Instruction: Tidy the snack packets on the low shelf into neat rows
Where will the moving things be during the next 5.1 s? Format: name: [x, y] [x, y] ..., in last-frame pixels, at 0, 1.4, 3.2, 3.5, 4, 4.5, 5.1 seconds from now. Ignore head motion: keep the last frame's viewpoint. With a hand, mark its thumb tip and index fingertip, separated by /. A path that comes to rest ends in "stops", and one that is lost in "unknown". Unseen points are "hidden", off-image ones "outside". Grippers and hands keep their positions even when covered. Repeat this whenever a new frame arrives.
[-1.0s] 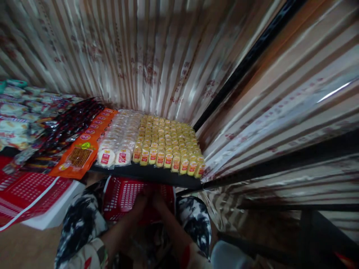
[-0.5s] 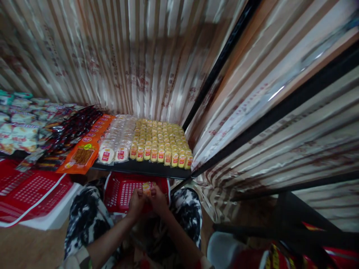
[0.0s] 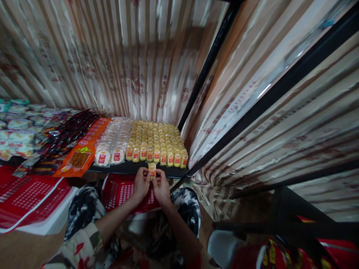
small yellow cake packet: [152, 171] [157, 160] stops
left hand: [150, 173]/[148, 173] [154, 160]/[154, 160] unknown
right hand: [155, 178]/[155, 172] [159, 171]/[158, 160] unknown

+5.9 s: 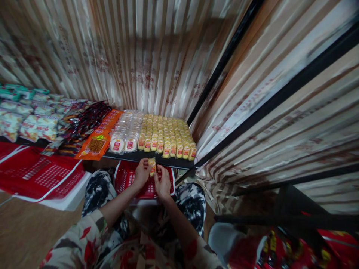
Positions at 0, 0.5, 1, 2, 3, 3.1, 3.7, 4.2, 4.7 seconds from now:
small yellow cake packet: [152, 167] [158, 152] [160, 150] stops
left hand: [152, 166]/[149, 160] [157, 151]/[156, 146] [159, 149]/[158, 143] [159, 153]/[159, 154] [161, 162]/[163, 164] [163, 164]/[165, 164] [161, 165]/[165, 160] [158, 163]/[163, 159] [150, 158]/[154, 153]
right hand: [157, 174]/[157, 167] [165, 163]/[165, 154] [168, 161]/[167, 152] [169, 160]/[167, 151] [173, 167]/[171, 158] [174, 167]/[175, 157] [169, 164]/[169, 152] [165, 165]/[165, 153] [161, 159]/[166, 149]

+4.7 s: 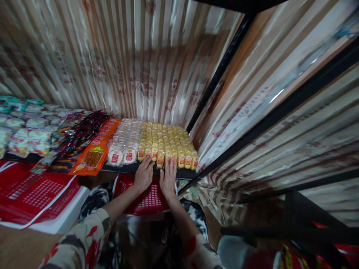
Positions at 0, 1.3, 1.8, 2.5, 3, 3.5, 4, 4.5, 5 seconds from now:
small yellow cake packet: [195, 162] [195, 162] [195, 162] [195, 162] [196, 157] [195, 154] [164, 165] [152, 160] [154, 159]
left hand: [151, 170]/[155, 164] [163, 175]/[169, 170] [165, 174]/[170, 168] [164, 175]/[170, 169] [164, 178]/[170, 173] [161, 178]/[168, 174] [157, 168]/[158, 164] [150, 160]/[150, 157] [149, 159]/[150, 158]
right hand: [163, 171]/[167, 160] [179, 171]/[181, 162] [185, 168]/[190, 161] [189, 166]/[193, 159] [190, 163]/[194, 155] [194, 160]/[201, 151] [164, 170]/[171, 159] [155, 175]/[154, 165] [156, 173]/[156, 162]

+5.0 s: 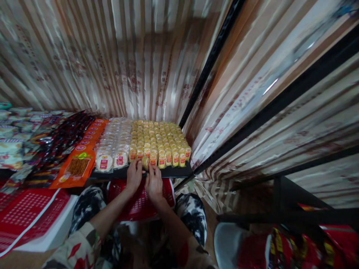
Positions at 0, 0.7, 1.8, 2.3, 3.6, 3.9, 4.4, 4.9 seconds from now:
left hand: [140, 161]/[142, 160] [145, 162]/[143, 157] [144, 159]/[144, 151] [146, 163]/[147, 161] [146, 173]/[150, 164] [149, 174]/[151, 163] [151, 177]/[155, 167] [154, 181]/[158, 173]
right hand: [150, 175]/[149, 163] [151, 175]/[147, 162] [155, 175]/[153, 162] [157, 175]/[153, 162] [159, 173]/[161, 161] [158, 172]/[160, 160] [169, 172]/[171, 160] [180, 170]/[181, 161]

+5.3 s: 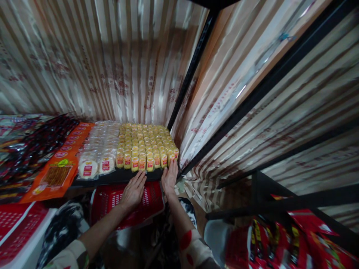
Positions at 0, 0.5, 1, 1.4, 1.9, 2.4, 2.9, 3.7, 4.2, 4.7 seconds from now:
left hand: [142, 186]/[147, 177] [144, 186]/[148, 179] [170, 156]/[172, 151] [177, 150]/[178, 147] [177, 151]/[176, 150] [178, 151]/[178, 146] [162, 170]/[165, 161] [129, 178]/[133, 166] [95, 200]/[106, 189] [46, 247]/[64, 229]
right hand: [167, 168]/[171, 159] [167, 167]/[170, 158] [170, 163]/[170, 159] [170, 162]/[171, 158] [170, 161]/[171, 157] [170, 160]/[175, 154] [167, 160]/[167, 155] [156, 169]/[159, 162] [133, 188]/[142, 176] [78, 236]/[102, 214]

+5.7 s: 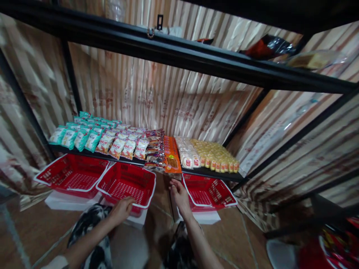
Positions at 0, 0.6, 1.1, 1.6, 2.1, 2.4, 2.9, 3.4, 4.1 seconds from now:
dark red foil snack packet: [155, 137] [155, 137] [153, 136] [154, 137] [159, 138] [158, 139] [159, 140] [165, 139] [166, 141]
left hand: [131, 202]/[137, 203] [132, 157]/[137, 155] [146, 143]/[150, 143] [147, 137]/[150, 138] [151, 134]/[152, 136] [154, 137]/[156, 136] [155, 137]/[157, 138] [155, 133]/[157, 133] [165, 132]/[159, 130]
right hand: [172, 183]/[171, 179] [162, 149]/[161, 148] [161, 139]/[162, 139] [160, 139]/[160, 139] [163, 138]/[163, 140] [160, 139]/[160, 141] [161, 143]/[161, 140] [169, 139]/[169, 139] [170, 138]/[170, 139]

